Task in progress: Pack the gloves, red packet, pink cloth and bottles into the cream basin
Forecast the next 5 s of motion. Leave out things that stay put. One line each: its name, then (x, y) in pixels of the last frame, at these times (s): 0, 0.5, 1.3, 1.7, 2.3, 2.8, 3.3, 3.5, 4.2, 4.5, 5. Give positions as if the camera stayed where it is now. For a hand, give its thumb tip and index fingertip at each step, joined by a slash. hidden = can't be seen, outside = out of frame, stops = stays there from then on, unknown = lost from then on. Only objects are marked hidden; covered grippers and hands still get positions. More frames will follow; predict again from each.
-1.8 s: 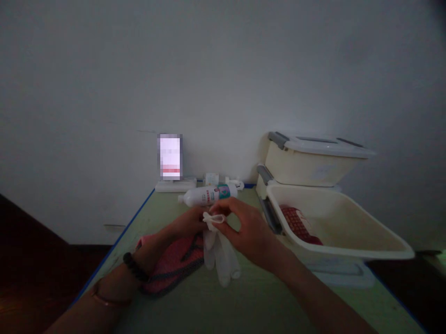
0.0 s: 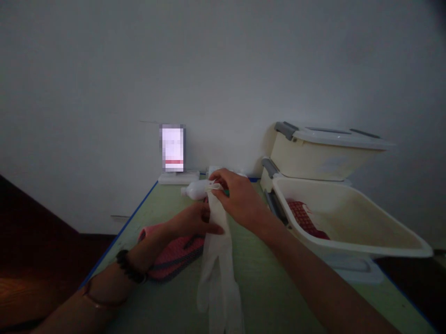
white rubber gloves: (220, 255) (221, 248) (223, 245) (224, 245) (223, 244) (223, 242) (220, 250) (218, 247) (218, 253) stops
left hand: (223, 233)/(223, 226) (223, 224)/(222, 213) (216, 216)/(215, 213) (219, 217)/(218, 214) (221, 223)/(214, 223) (217, 224)/(209, 224) unknown
right hand: (216, 189)/(208, 182) (218, 183)/(214, 177) (224, 182)/(218, 175) (222, 181)/(216, 175) (223, 183)/(216, 176) (225, 183)/(218, 175) (223, 213)/(212, 206) (226, 256)/(215, 252) (235, 277)/(225, 280) (236, 279)/(228, 282) (237, 285)/(227, 282)

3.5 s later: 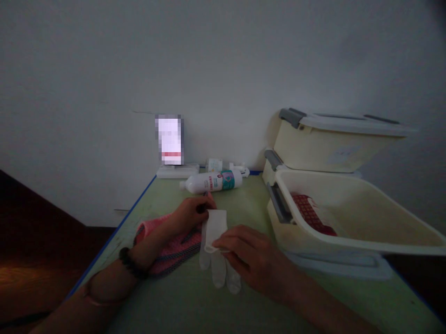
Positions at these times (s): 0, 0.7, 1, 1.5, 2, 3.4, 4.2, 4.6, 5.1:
white rubber gloves: (217, 243) (217, 248) (218, 248) (218, 250) (222, 239) (225, 181) (228, 192) (237, 195) (234, 185)
left hand: (209, 215)/(215, 214) (210, 219)/(218, 228) (208, 224)/(222, 229) (211, 217)/(218, 216) (218, 212)/(216, 214) (230, 149)/(229, 151) (240, 153)/(241, 154) (249, 160)/(251, 165) (237, 152)/(235, 156)
right hand: (225, 253)/(213, 248) (234, 273)/(224, 276) (235, 276)/(227, 278) (237, 282)/(226, 279) (224, 239)/(223, 217) (239, 210)/(236, 211) (237, 224)/(240, 224) (232, 223)/(240, 224) (235, 231)/(237, 214)

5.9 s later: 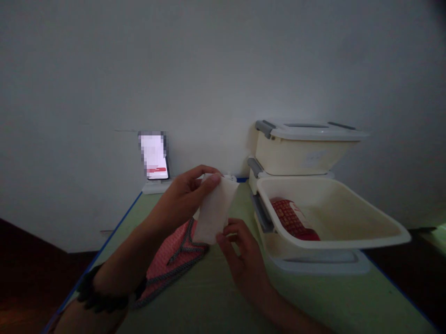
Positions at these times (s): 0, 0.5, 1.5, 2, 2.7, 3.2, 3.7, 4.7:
white rubber gloves: (215, 210) (212, 217) (209, 233) (209, 237) (213, 238) (213, 235) (214, 247) (215, 246)
right hand: (221, 236)/(221, 239) (219, 233)/(221, 239) (217, 242)/(220, 245) (218, 245)/(225, 232) (217, 231)/(217, 230) (219, 231)/(217, 225) (229, 238)/(216, 238) (221, 240)/(220, 236)

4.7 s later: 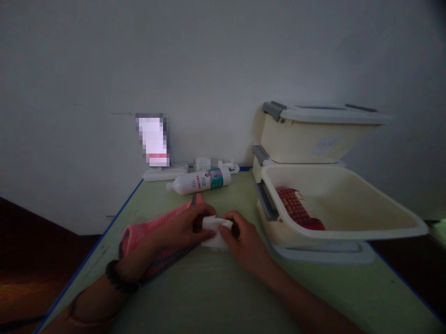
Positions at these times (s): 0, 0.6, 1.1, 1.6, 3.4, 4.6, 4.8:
white rubber gloves: (216, 233) (223, 227) (229, 229) (263, 171) (360, 164) (272, 190) (271, 186)
cream plastic basin: (331, 205) (331, 205) (331, 205) (331, 205) (326, 210) (249, 246) (253, 243)
left hand: (213, 234)/(214, 220) (208, 237)/(219, 223) (226, 208)/(239, 205) (259, 154)/(265, 154) (289, 185)/(289, 175) (186, 215)/(189, 190) (201, 208)/(201, 177)
right hand: (222, 228)/(220, 223) (229, 218)/(232, 213) (244, 204)/(236, 206) unknown

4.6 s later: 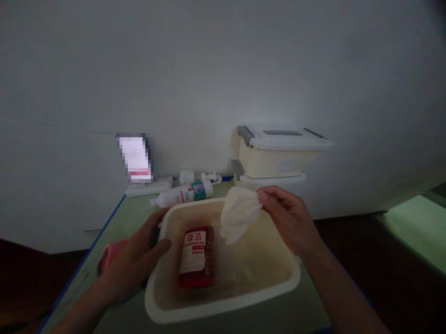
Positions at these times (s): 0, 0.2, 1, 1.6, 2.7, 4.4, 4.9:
white rubber gloves: (239, 212) (236, 211) (219, 205) (231, 217) (246, 241) (238, 233) (238, 235)
left hand: (169, 235)/(172, 210) (182, 230)/(183, 199) (208, 192)/(211, 200) (224, 195)/(220, 189) (211, 228)/(219, 226) (210, 237)/(215, 250) unknown
right hand: (258, 196)/(255, 201) (255, 193)/(252, 200) (230, 184)/(223, 190) (235, 188)/(241, 195) (239, 228)/(229, 224) (252, 257)/(255, 260) (244, 242)/(236, 235)

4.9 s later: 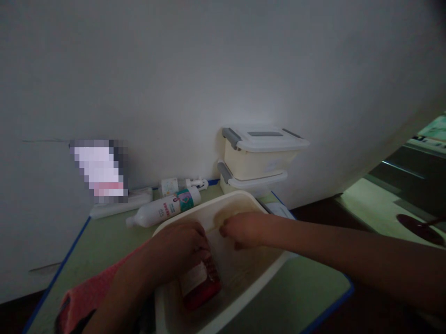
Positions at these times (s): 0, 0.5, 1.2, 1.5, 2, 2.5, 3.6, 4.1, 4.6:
white rubber gloves: (233, 243) (236, 247) (217, 247) (217, 247) (217, 247) (217, 247) (217, 247) (217, 247) hidden
cream plastic basin: (222, 267) (222, 267) (222, 258) (204, 261) (188, 257) (188, 262) (188, 312) stops
white lid with grey handle: (280, 212) (280, 212) (280, 212) (280, 212) (280, 212) hidden (288, 244) (174, 237) (185, 240)
right hand: (240, 249)/(231, 242) (240, 247)/(231, 234) (259, 218)/(250, 201) (255, 217)/(245, 206) (250, 216)/(243, 220) unknown

